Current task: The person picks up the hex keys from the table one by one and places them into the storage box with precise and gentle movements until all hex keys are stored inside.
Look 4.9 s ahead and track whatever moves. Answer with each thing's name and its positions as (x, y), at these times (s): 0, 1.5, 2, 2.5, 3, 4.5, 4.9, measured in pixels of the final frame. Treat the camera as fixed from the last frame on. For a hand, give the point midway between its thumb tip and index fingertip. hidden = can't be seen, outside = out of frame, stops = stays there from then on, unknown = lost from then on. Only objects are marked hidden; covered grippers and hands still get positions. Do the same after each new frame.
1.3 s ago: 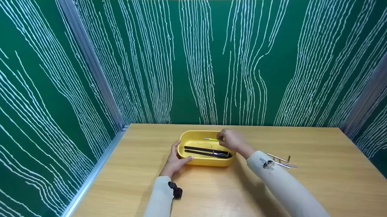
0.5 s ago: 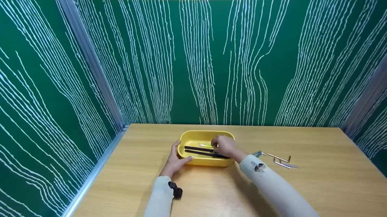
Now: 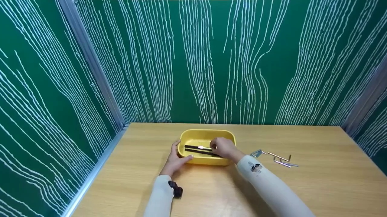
right hand: (220, 148) (221, 152) (222, 152) (222, 152) (222, 152) (230, 139) (240, 138)

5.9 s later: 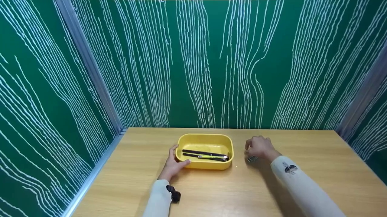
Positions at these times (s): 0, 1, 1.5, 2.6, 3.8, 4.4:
silver hex key: hidden (249, 158) (248, 157) (246, 154) hidden (239, 141)

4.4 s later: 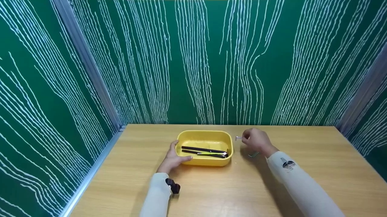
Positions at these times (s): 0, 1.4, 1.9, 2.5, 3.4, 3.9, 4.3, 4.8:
silver hex key: (239, 138) (225, 137) (220, 138) (217, 141) (211, 144) (211, 145) stops
right hand: (250, 138) (236, 137) (231, 138) (228, 141) (223, 144) (222, 145) stops

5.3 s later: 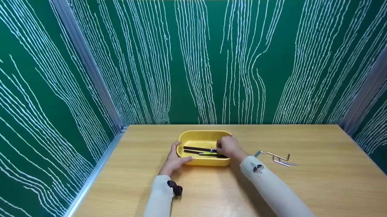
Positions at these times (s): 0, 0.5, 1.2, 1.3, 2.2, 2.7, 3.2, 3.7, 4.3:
right hand: (226, 148) (227, 149) (227, 149) (227, 149) (225, 147) (227, 143) (238, 140) (249, 143) (253, 146)

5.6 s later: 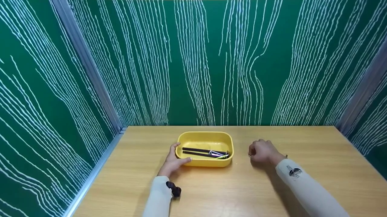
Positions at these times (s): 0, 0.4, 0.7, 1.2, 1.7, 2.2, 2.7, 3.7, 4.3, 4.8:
small silver hex key: (250, 156) (251, 156) (250, 156) (250, 156) (250, 154) (248, 149) (246, 145) (237, 142) (231, 143) (225, 143)
right hand: (259, 156) (259, 156) (259, 157) (258, 156) (258, 156) (256, 151) (254, 146) (246, 143) unknown

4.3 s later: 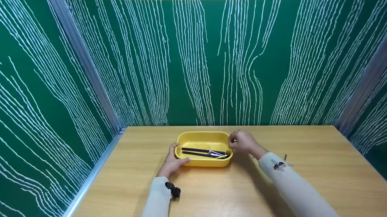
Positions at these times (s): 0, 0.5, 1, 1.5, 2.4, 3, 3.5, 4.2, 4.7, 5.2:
small silver hex key: (230, 142) (224, 143) (218, 145) (215, 148) (212, 151) stops

